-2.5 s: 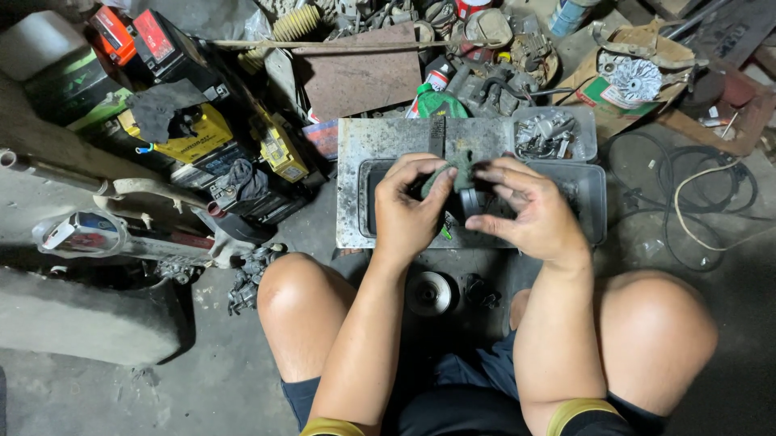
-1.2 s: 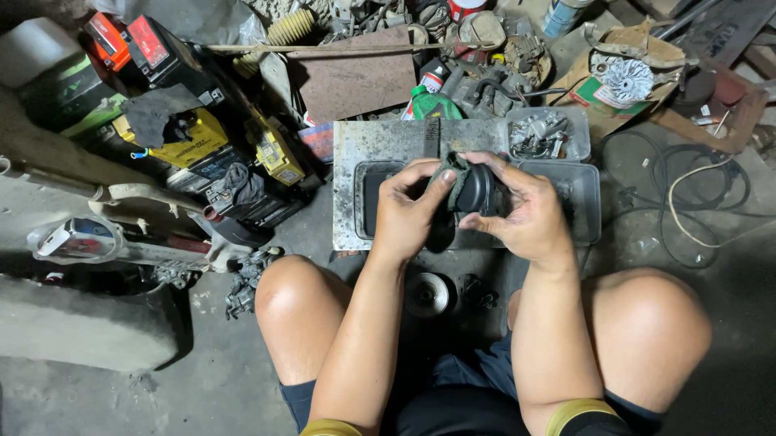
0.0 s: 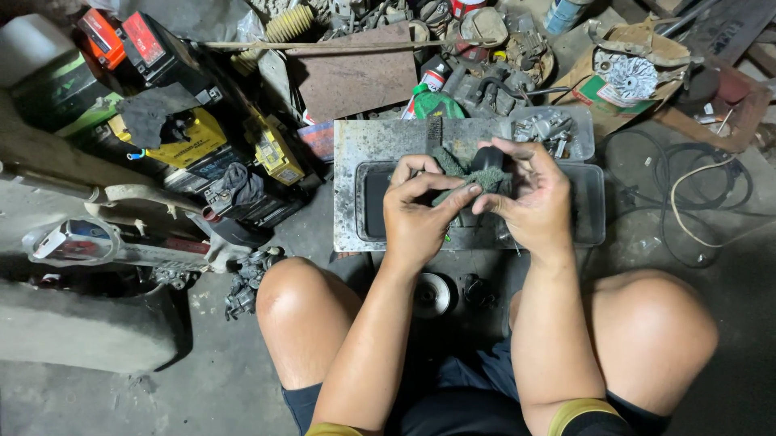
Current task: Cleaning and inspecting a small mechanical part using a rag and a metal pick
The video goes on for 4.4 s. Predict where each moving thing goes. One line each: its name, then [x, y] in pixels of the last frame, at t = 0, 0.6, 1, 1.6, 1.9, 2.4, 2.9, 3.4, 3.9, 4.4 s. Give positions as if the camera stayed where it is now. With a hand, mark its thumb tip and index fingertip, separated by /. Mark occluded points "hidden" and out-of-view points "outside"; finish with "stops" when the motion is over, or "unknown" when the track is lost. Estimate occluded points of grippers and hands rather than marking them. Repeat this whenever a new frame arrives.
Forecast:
dark green rag: [470, 182] [468, 186] [468, 190] [454, 176] [464, 175] [477, 179] [484, 194] [452, 182] [450, 187] [465, 207]
round black cap: [490, 172] [495, 187] [493, 183] [486, 188] [507, 171] [497, 163] [493, 190] [469, 205] [480, 181] [490, 162]
left hand: [476, 188]/[460, 182] [471, 187]/[455, 181] [476, 192]/[460, 184] [454, 172]/[451, 165] [470, 183]/[464, 166] [472, 184]/[466, 172] [474, 189]/[469, 176] [450, 175]/[449, 166] [440, 167]/[442, 164] [464, 184]/[470, 182]
right hand: [471, 207]/[498, 144] [459, 217]/[486, 159] [464, 214]/[490, 160] [485, 238]/[489, 157] [532, 208]/[515, 140] [483, 199]/[510, 132] [458, 221]/[472, 158] [454, 249]/[490, 139] [471, 212]/[492, 157] [466, 196]/[502, 145]

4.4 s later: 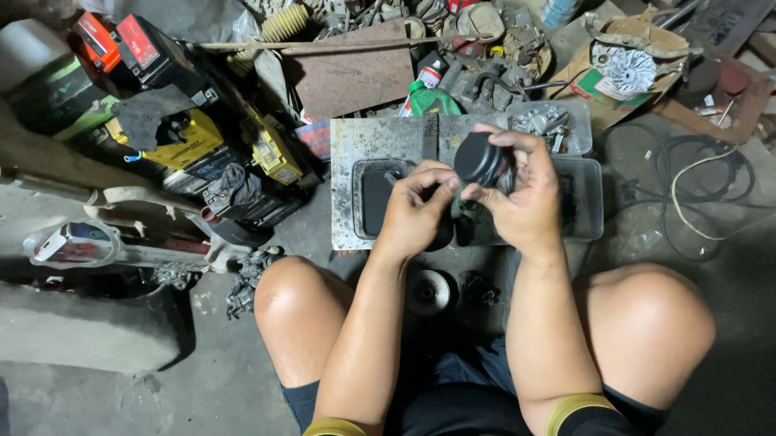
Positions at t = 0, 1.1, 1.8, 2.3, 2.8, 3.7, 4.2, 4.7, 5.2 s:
dark green rag: [458, 203] [458, 157] [461, 174] [464, 171] [465, 174] [451, 190] stops
round black cap: [480, 159] [552, 179] [549, 166] [551, 152] [573, 134] stops
left hand: [457, 180]/[463, 179] [451, 153]/[454, 154] [452, 156]/[453, 156] [468, 168]/[463, 161] [470, 172]/[463, 166] [390, 200]/[387, 198] [392, 203]/[395, 193] [387, 207]/[390, 206] [384, 207]/[387, 207]
right hand: [457, 193]/[492, 141] [606, 189]/[563, 139] [565, 162]/[566, 142] [555, 147]/[559, 131] [586, 111]/[579, 119] [448, 170]/[457, 156] [453, 183]/[448, 181] [463, 181]/[461, 175] [458, 172]/[464, 170]

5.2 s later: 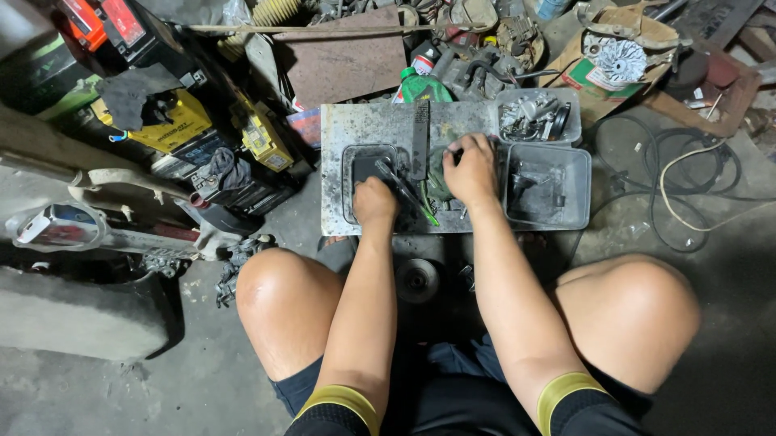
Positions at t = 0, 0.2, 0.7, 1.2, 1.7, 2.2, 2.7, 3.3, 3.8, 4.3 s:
dark green rag: [439, 178] [444, 169] [453, 132] [458, 123] [448, 130] [451, 128] [440, 160] [435, 169] [438, 170] [430, 169]
left hand: [374, 191]/[377, 191] [367, 188]/[372, 188] [383, 160]/[384, 154] [380, 147]/[381, 143] [417, 141]/[417, 125] [424, 132]/[421, 128] [442, 142]/[429, 133] [419, 141]/[424, 139] [446, 174]/[433, 147] [434, 156]/[422, 146]
right hand: [447, 155]/[454, 153] [458, 133]/[466, 134] [484, 85]/[489, 86] [499, 69]/[504, 72] [498, 88]/[493, 86] [475, 115]/[490, 98] [461, 146]/[444, 133] [436, 167]/[436, 141] [445, 142]/[451, 150] [434, 138]/[423, 130]

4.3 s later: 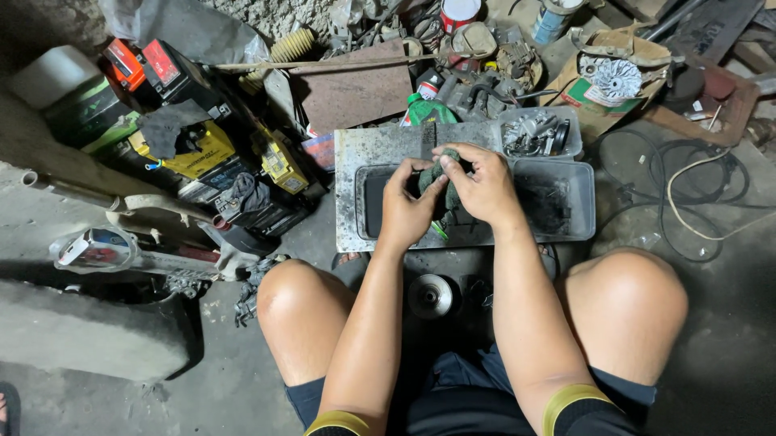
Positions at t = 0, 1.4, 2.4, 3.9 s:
dark green rag: [441, 185] [421, 187] [427, 190] [441, 199]
left hand: [444, 173]/[433, 164] [400, 166]/[397, 151] [424, 173]/[424, 160] [441, 185]/[439, 199]
right hand: [444, 156]/[433, 149] [418, 149]/[407, 139] [427, 154]/[413, 135] [444, 186]/[449, 175]

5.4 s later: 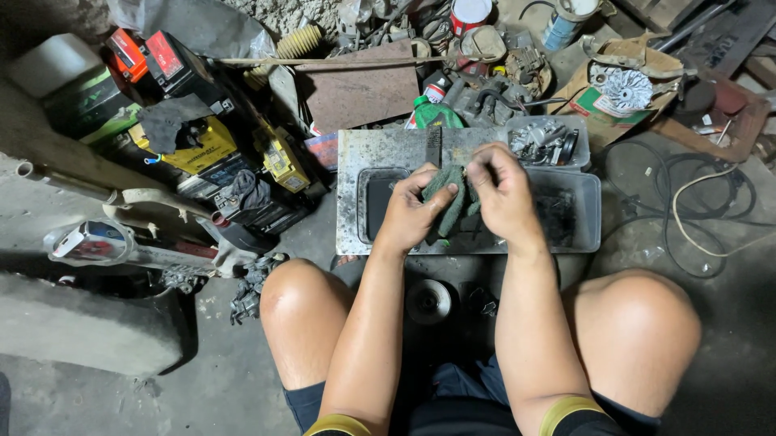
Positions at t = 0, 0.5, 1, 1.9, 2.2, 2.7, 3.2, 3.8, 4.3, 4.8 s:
dark green rag: [447, 194] [446, 199] [443, 193] [440, 199] [445, 196] [443, 188] [433, 177] [442, 186] stops
thin metal needle: hidden [461, 176] [460, 176] [457, 176] [466, 169] [479, 158] [471, 155] [459, 175] hidden hidden
left hand: [458, 187]/[451, 198] [452, 186]/[449, 200] [451, 184]/[446, 193] [451, 189]/[446, 194] [455, 187]/[451, 190] [440, 174]/[440, 181] [428, 163]/[432, 163] [457, 185]/[449, 159] [439, 172]/[440, 162] [445, 172]/[443, 161]
right hand: [471, 161]/[470, 170] [458, 179]/[466, 173] [458, 168]/[462, 171] [454, 178]/[458, 177] [463, 164]/[461, 171] [496, 145]/[489, 150] [474, 161]/[474, 134] [458, 184]/[461, 169] [451, 173]/[451, 169] [450, 168]/[450, 177]

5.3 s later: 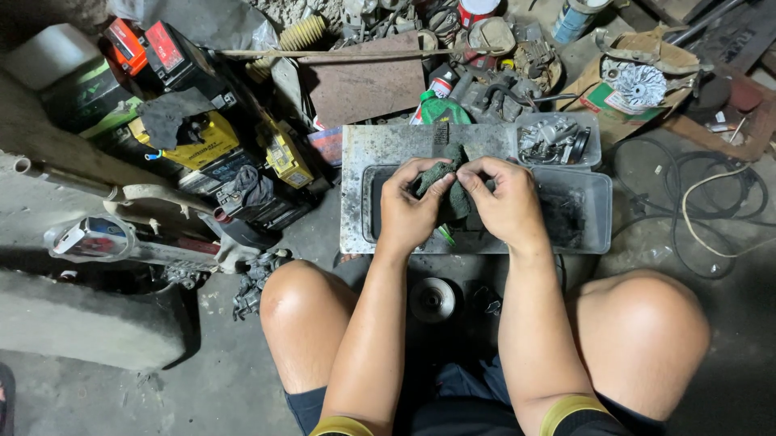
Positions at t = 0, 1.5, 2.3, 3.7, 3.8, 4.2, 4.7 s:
thin metal needle: hidden [462, 170] [456, 169] [463, 173] [463, 163] [472, 160] [483, 156]
right hand: [462, 170]/[457, 176] [469, 159]/[470, 165] [464, 161]/[463, 168] [465, 170]/[469, 165] [465, 166]/[469, 167] [461, 165]/[462, 170] [491, 157]/[493, 147]

